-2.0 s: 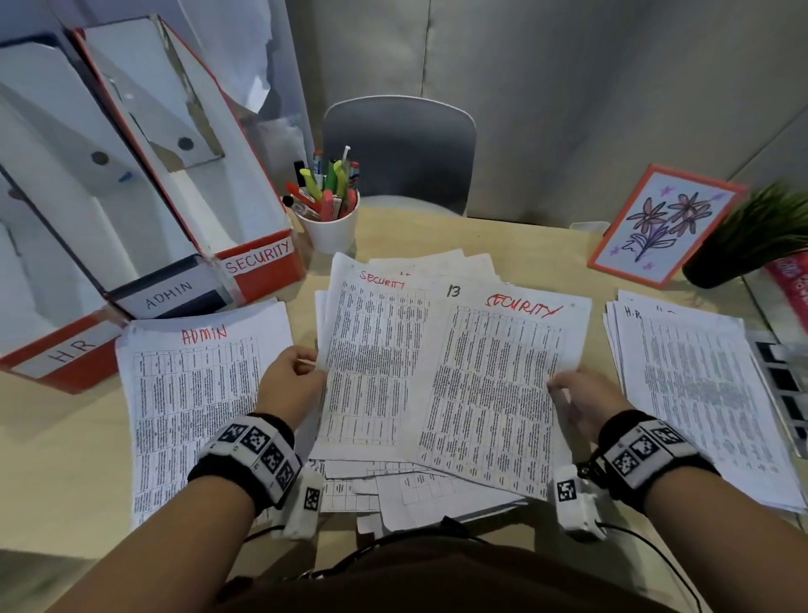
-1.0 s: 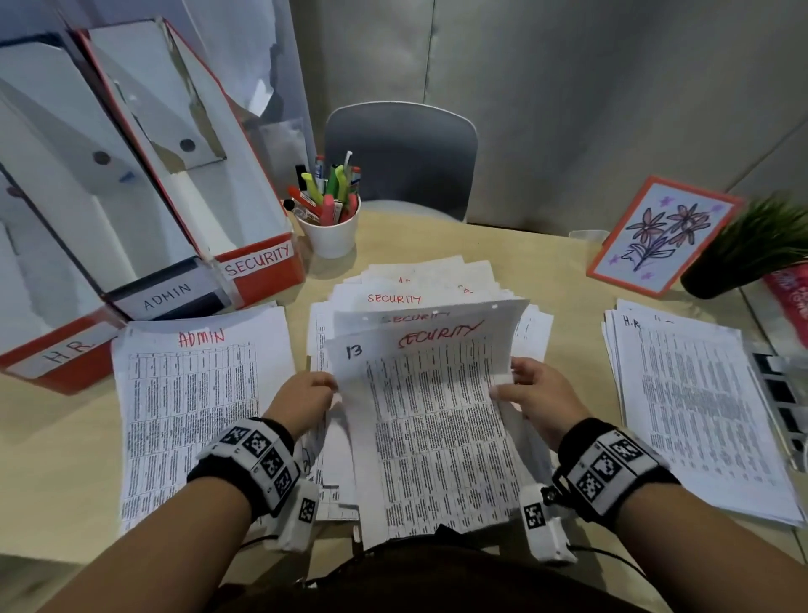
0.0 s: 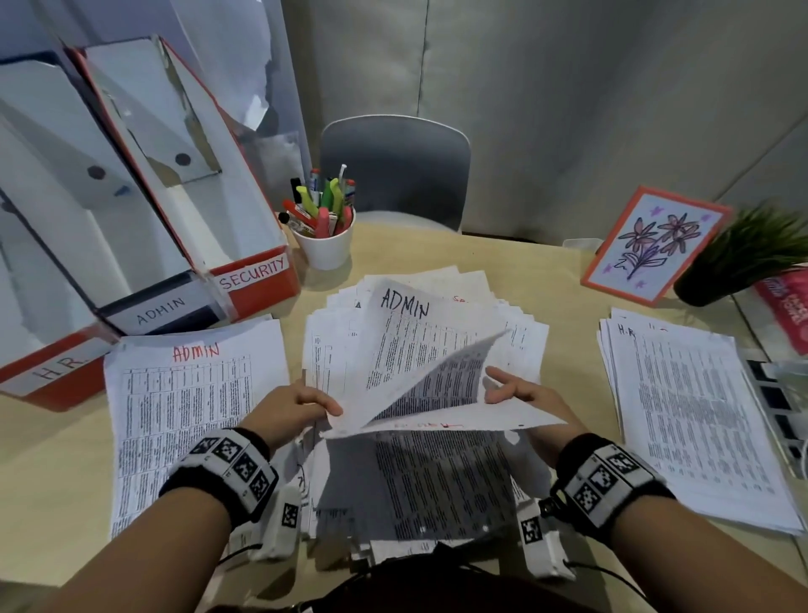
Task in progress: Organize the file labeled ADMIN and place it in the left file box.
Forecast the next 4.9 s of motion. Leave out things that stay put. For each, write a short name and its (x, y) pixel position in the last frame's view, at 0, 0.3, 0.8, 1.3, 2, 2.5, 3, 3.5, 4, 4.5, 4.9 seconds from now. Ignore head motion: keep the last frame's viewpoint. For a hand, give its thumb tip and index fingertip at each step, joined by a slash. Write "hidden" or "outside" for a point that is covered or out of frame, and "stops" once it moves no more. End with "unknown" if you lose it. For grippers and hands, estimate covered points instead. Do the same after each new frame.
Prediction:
sheets marked 13 SECURITY: (439, 461) (434, 458) (419, 426) (434, 322) (425, 349) (625, 354) (602, 406) (589, 406) (594, 409) (596, 412) (600, 389)
sheet with large black ADMIN heading: (410, 348) (410, 348) (410, 348) (410, 348) (410, 348) (410, 348) (410, 348) (410, 348) (410, 348) (410, 348) (418, 393)
stack of sheets marked H.R.: (697, 411) (697, 411) (697, 411) (697, 411) (697, 411) (697, 411) (697, 411) (697, 411) (740, 408) (752, 417) (725, 415)
left hand: (318, 416)/(338, 418) (323, 417)/(341, 422) (321, 359)/(304, 342) (363, 307)/(361, 287) (349, 344)/(359, 335) (323, 370)/(328, 357) (301, 385)/(298, 373) (314, 391)/(311, 379) (310, 394)/(308, 381) (317, 389)/(303, 374) (336, 390)/(324, 387)
right hand: (493, 415)/(489, 410) (483, 408)/(481, 404) (475, 385)/(487, 365) (505, 316)/(503, 288) (491, 351)/(481, 361) (701, 372)/(688, 381) (657, 396)/(656, 417) (636, 414)/(621, 410) (664, 417)/(650, 418) (628, 384)/(637, 381) (477, 383)/(509, 389)

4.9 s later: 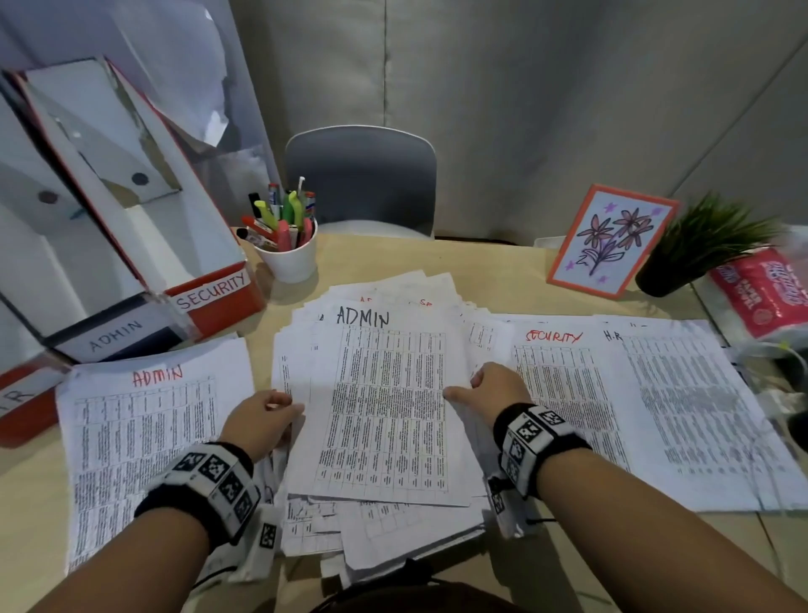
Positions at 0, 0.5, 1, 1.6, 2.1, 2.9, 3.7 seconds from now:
sheet with large black ADMIN heading: (385, 402) (425, 406) (476, 393) (438, 411) (447, 414) (259, 423) (184, 447)
sheet with black HR heading: hidden (330, 413) (356, 396) (336, 398) (337, 399) (407, 397) (395, 400)
left hand: (303, 404)/(292, 402) (312, 408)/(287, 395) (308, 393)/(282, 375) (305, 396)/(285, 381) (297, 374)/(291, 373) (178, 442)/(178, 454) (100, 469)/(62, 453)
right hand: (445, 388)/(476, 391) (494, 385)/(498, 386) (543, 394)/(539, 391) (503, 400)/(505, 393) (511, 396)/(512, 392) (455, 396)/(478, 388) (422, 392)/(470, 394)

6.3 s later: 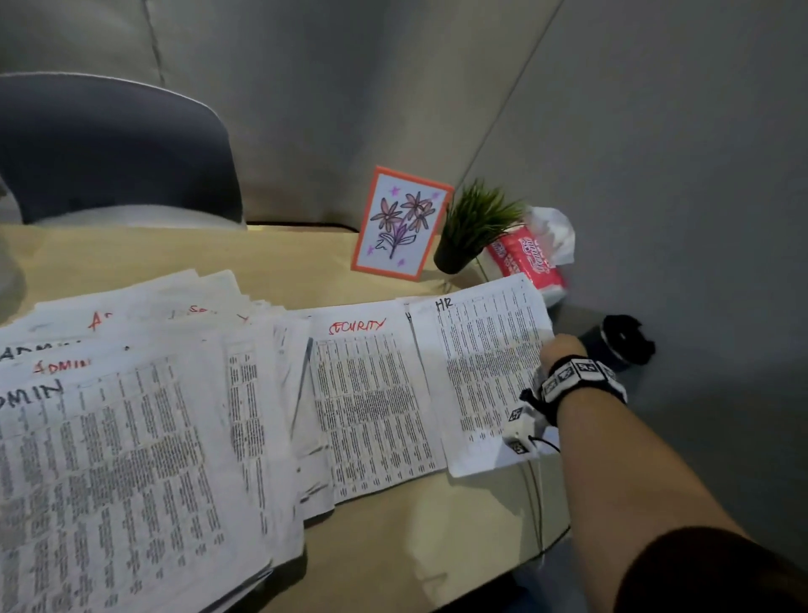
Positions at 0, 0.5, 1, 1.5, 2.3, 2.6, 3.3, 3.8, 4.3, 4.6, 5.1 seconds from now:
bunch of sheets with black ADMIN heading: (107, 487) (107, 487) (115, 490) (125, 493) (160, 535) (150, 509) (171, 513) (174, 536) (179, 473) (184, 469) (69, 378)

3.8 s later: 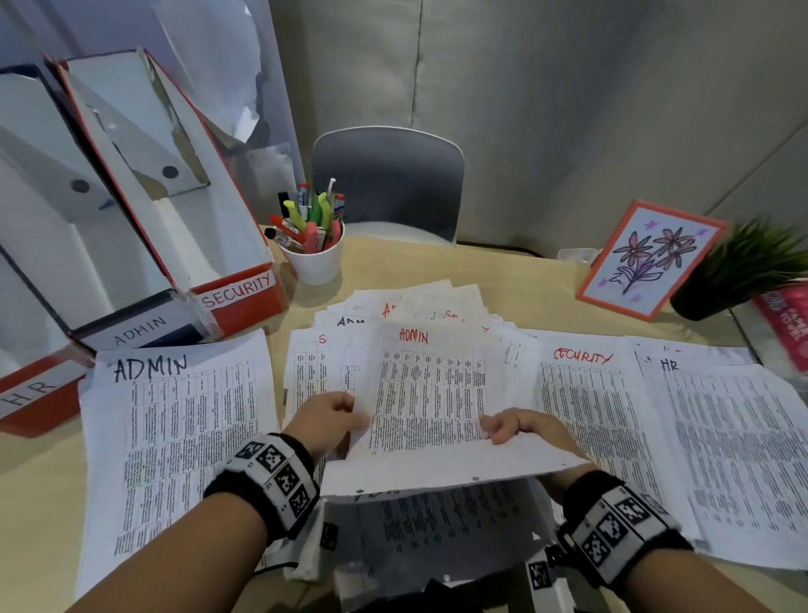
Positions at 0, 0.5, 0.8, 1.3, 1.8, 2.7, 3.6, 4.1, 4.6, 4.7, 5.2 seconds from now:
bunch of sheets with black ADMIN heading: (442, 493) (445, 444) (449, 442) (443, 352) (428, 384) (170, 459) (204, 460) (170, 439) stops
sheet with red ADMIN heading: hidden hidden hidden hidden (389, 357) (389, 357) (389, 357) (392, 358) (379, 394) (378, 408) (367, 470)
left hand: (366, 421)/(366, 418) (341, 448)/(362, 432) (376, 422)/(371, 415) (362, 334)/(365, 310) (364, 374)/(365, 360) (95, 477)/(99, 473) (157, 408)/(132, 376) (340, 376)/(320, 365) (318, 413)/(323, 408) (304, 416)/(311, 416) (300, 431)/(299, 435)
right hand: (497, 450)/(488, 443) (503, 410)/(503, 404) (507, 415)/(505, 408) (517, 349)/(519, 315) (484, 391)/(496, 363) (518, 425)/(536, 421) (499, 393)/(507, 390) (452, 397)/(471, 387) (467, 379)/(469, 397) (479, 384)/(484, 397) (472, 418)/(508, 394)

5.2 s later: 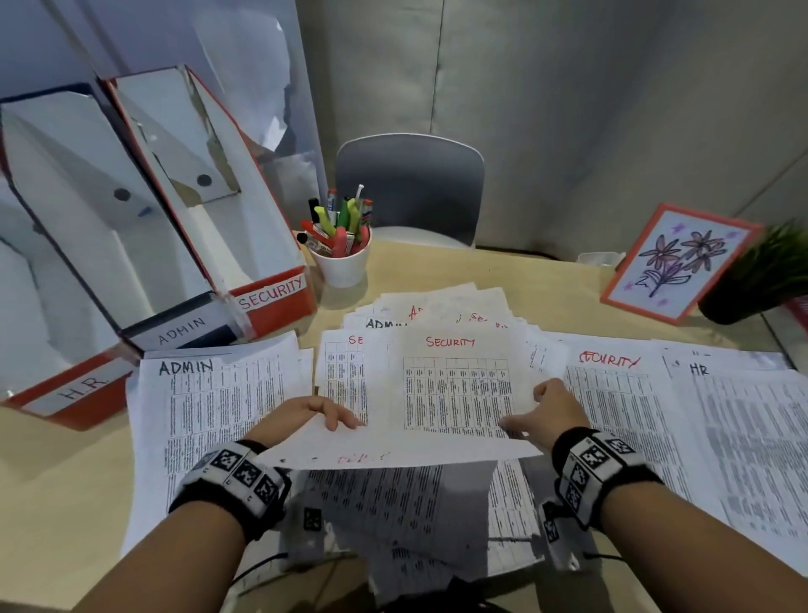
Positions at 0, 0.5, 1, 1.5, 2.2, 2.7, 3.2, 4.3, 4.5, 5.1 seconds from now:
sheet with red ADMIN heading: (398, 468) (410, 417) (231, 443) (208, 462) (193, 448) stops
bunch of sheets with red SECURITY heading: (457, 411) (457, 411) (404, 465) (393, 473) (434, 497) (459, 502) (449, 472) (458, 496) (478, 496) (442, 471)
left hand: (332, 429)/(333, 432) (352, 410)/(354, 414) (167, 452)/(172, 466) (145, 479)/(138, 492) (354, 400)/(344, 389) (386, 401)/(366, 404) (378, 419)/(393, 415) (346, 388)/(346, 388) (355, 399)/(360, 393) (351, 361)/(383, 393)
right hand: (499, 420)/(534, 396) (515, 413)/(525, 392) (514, 415)/(525, 415) (505, 421)/(510, 422) (528, 451)/(529, 449) (515, 452)/(522, 451) (514, 438)/(517, 430) (529, 445)/(520, 439) (530, 434)/(519, 430) (488, 416)/(498, 416)

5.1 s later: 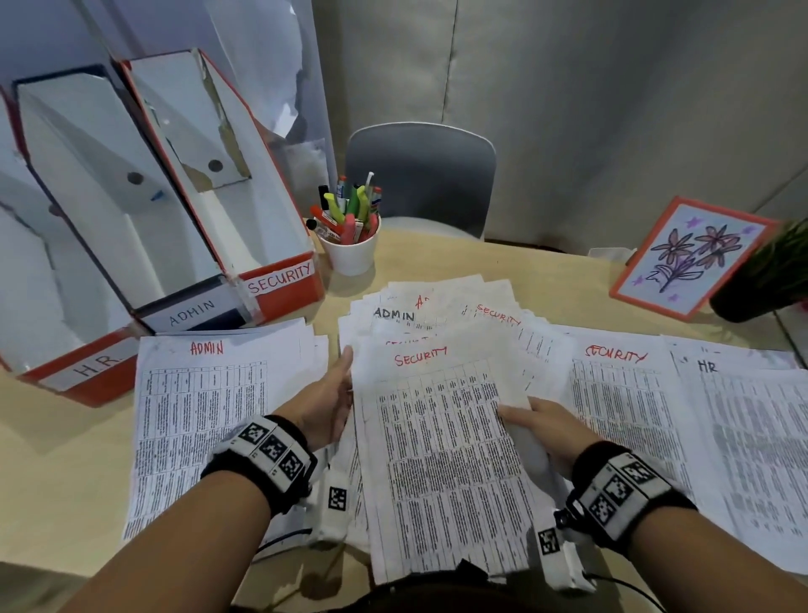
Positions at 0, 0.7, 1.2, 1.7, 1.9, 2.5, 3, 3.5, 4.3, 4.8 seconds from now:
bunch of sheets with red SECURITY heading: (444, 455) (454, 342) (446, 365) (545, 397) (664, 410) (631, 422) (626, 425) (634, 404) stops
sheet with small black ADMIN heading: (398, 324) (398, 324) (398, 324) (398, 324) (398, 324) (398, 324) (398, 324) (429, 417) (497, 410) (471, 432)
sheet with red HR heading: hidden hidden hidden hidden hidden hidden hidden hidden (392, 458) (368, 462)
left hand: (357, 346)/(388, 380) (375, 301)/(375, 285) (371, 354)/(373, 327) (378, 395)/(379, 390) (352, 403)/(351, 392) (351, 406)/(344, 385) (350, 395)/(342, 378) (370, 413)/(350, 396) (349, 391)/(340, 393) (359, 409)/(359, 408)
right hand: (491, 405)/(502, 406) (530, 343)/(531, 298) (518, 371)/(505, 356) (622, 400)/(617, 406) (744, 424)/(748, 435) (704, 426)/(689, 425) (687, 449)/(713, 428) (496, 403)/(516, 418) (566, 404)/(556, 402) (534, 414)/(526, 418)

